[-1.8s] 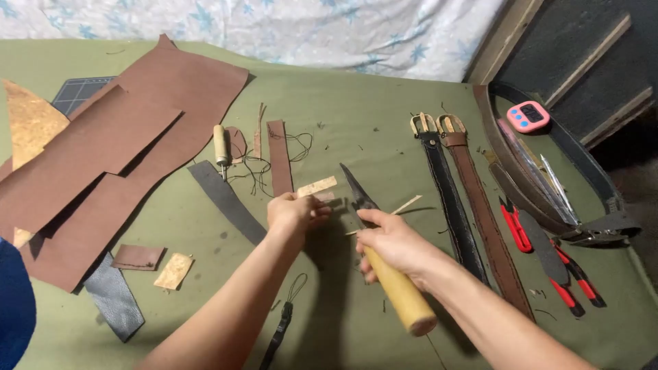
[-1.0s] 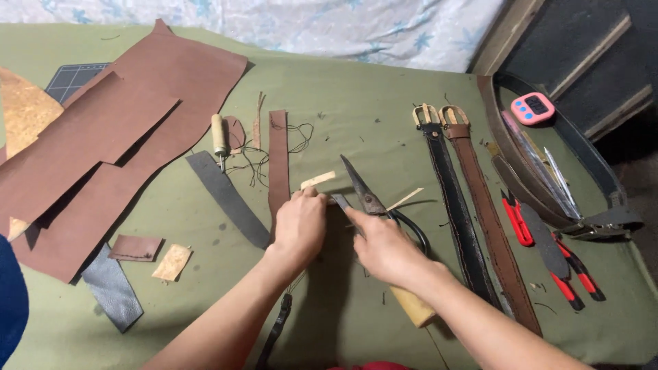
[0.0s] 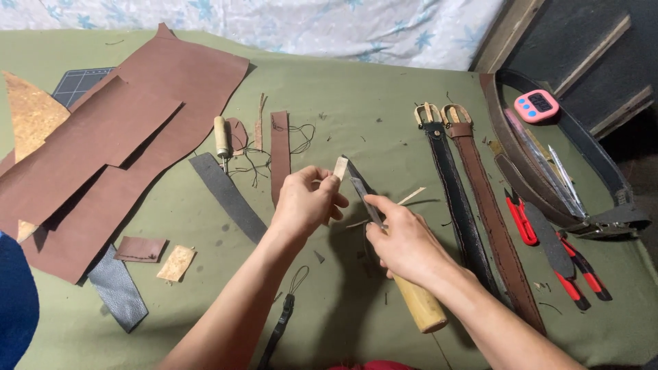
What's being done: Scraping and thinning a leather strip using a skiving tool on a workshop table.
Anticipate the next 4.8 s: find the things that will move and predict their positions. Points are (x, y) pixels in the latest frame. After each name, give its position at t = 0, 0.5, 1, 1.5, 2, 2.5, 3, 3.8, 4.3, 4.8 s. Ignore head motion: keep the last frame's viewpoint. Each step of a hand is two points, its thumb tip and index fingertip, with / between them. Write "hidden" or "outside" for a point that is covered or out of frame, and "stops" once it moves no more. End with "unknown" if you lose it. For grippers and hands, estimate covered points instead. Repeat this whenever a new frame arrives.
wooden-handled skiving knife: (396, 255) (396, 255) (397, 265) (389, 260) (385, 262) (378, 262) (375, 263) (370, 260) (375, 267) (376, 262)
short tan leather strip: (337, 175) (330, 211) (338, 205) (339, 201) (338, 210) stops
left hand: (336, 182)/(339, 185) (320, 191)/(322, 197) (332, 207)/(341, 215) (334, 202)/(344, 217) (331, 230)/(337, 224) (336, 237)/(341, 218) (338, 231)/(340, 216) (340, 236)/(339, 213) stops
right hand: (372, 227)/(363, 206) (371, 227)/(362, 209) (366, 233)/(356, 214) (367, 230)/(356, 220) (364, 234)/(354, 225) (359, 236)/(351, 216) (360, 235)/(348, 214) (355, 236)/(347, 213) (362, 246)/(349, 212) (367, 245)/(351, 211)

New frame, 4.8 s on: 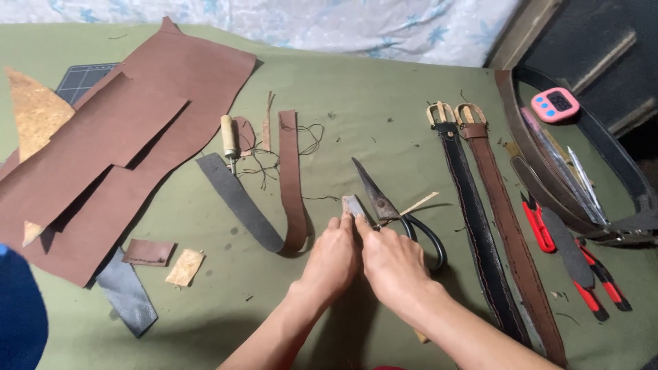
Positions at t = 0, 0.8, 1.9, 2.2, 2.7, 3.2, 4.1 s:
wooden-handled skiving knife: (387, 268) (390, 273) (387, 271) (386, 270) (388, 271) (388, 272) (399, 261)
left hand: (346, 242)/(346, 211) (344, 244)/(340, 200) (345, 243)/(340, 202) (343, 243)/(347, 215) (344, 245)/(346, 212) (343, 244)/(344, 208) (356, 228)/(358, 202)
right hand: (377, 250)/(361, 215) (375, 253)/(363, 219) (381, 255)/(360, 219) (381, 257)/(360, 219) (374, 247)/(360, 219) (374, 247)/(360, 219) (382, 249)/(367, 204)

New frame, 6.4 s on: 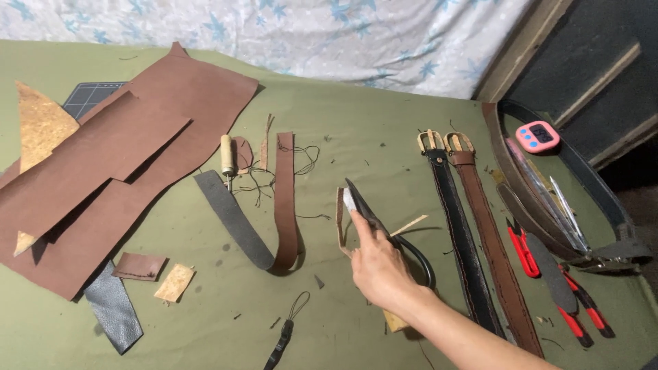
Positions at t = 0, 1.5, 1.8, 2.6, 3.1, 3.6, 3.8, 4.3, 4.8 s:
wooden-handled skiving knife: (373, 259) (385, 260) (378, 249) (382, 242) (372, 255) (366, 247) (367, 253) (367, 248) (367, 247)
short tan leather strip: (340, 222) (336, 206) (341, 199) (338, 200) stops
right hand: (358, 253)/(356, 208) (370, 247)/(367, 215) (367, 241)/(365, 209) (370, 240)/(375, 204) (357, 244)/(355, 217) (353, 235)/(354, 210) stops

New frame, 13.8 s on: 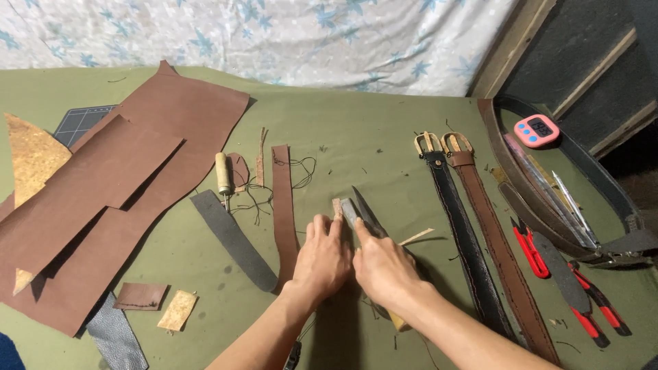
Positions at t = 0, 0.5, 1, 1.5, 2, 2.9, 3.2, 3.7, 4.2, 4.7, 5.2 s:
left hand: (346, 242)/(339, 222) (345, 244)/(339, 222) (346, 250)/(338, 223) stops
right hand: (358, 252)/(362, 218) (358, 252)/(358, 218) (354, 257)/(354, 230) (357, 251)/(356, 226) (353, 250)/(356, 225) (355, 253)/(354, 227) (354, 252)/(355, 228) (351, 250)/(353, 224) (352, 256)/(352, 229) (357, 254)/(357, 226) (356, 255)/(357, 230)

